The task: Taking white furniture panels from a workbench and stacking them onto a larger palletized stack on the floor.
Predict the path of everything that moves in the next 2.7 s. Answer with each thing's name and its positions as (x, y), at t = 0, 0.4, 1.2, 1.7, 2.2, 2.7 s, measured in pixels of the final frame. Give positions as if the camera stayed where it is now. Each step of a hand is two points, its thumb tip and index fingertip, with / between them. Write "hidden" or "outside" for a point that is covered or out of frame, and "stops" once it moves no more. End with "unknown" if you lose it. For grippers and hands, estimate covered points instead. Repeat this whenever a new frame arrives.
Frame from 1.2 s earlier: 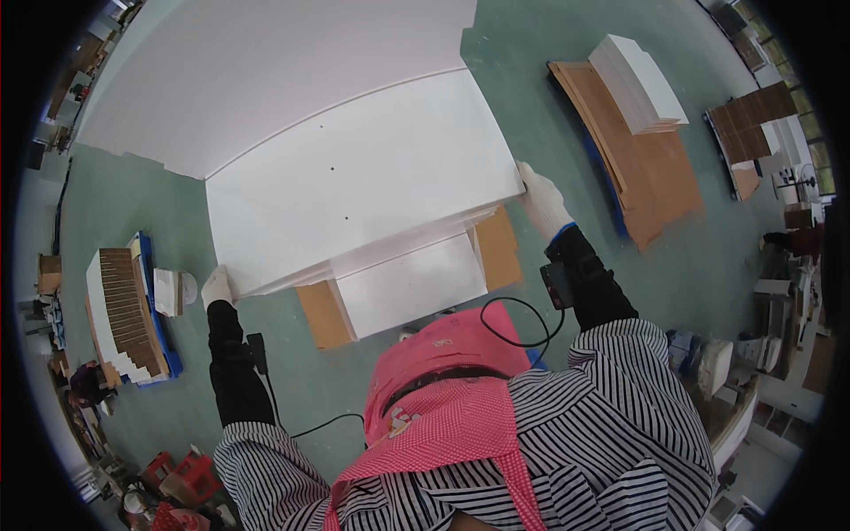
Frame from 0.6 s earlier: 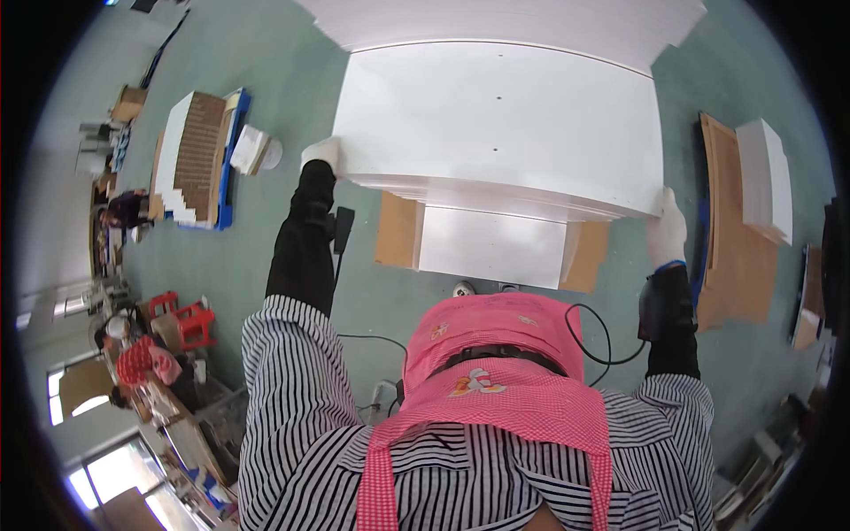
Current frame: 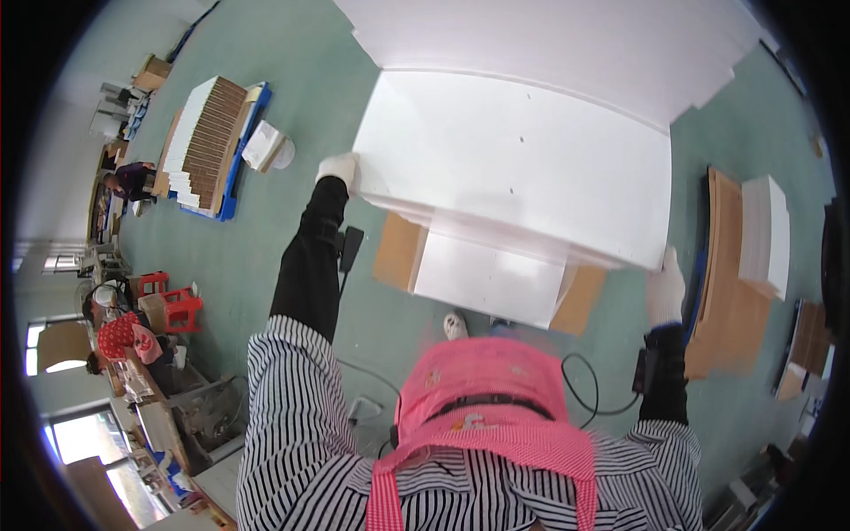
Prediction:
left hand: (373, 155)/(372, 158) (367, 308)/(364, 310) (400, 466)/(409, 464) (398, 492)/(407, 486) (415, 523)/(422, 517) outside
right hand: (663, 261)/(668, 260) (618, 340)/(624, 334) (322, 344)/(336, 342) (312, 417)/(316, 408) (326, 470)/(329, 460) (252, 523)/(254, 520)

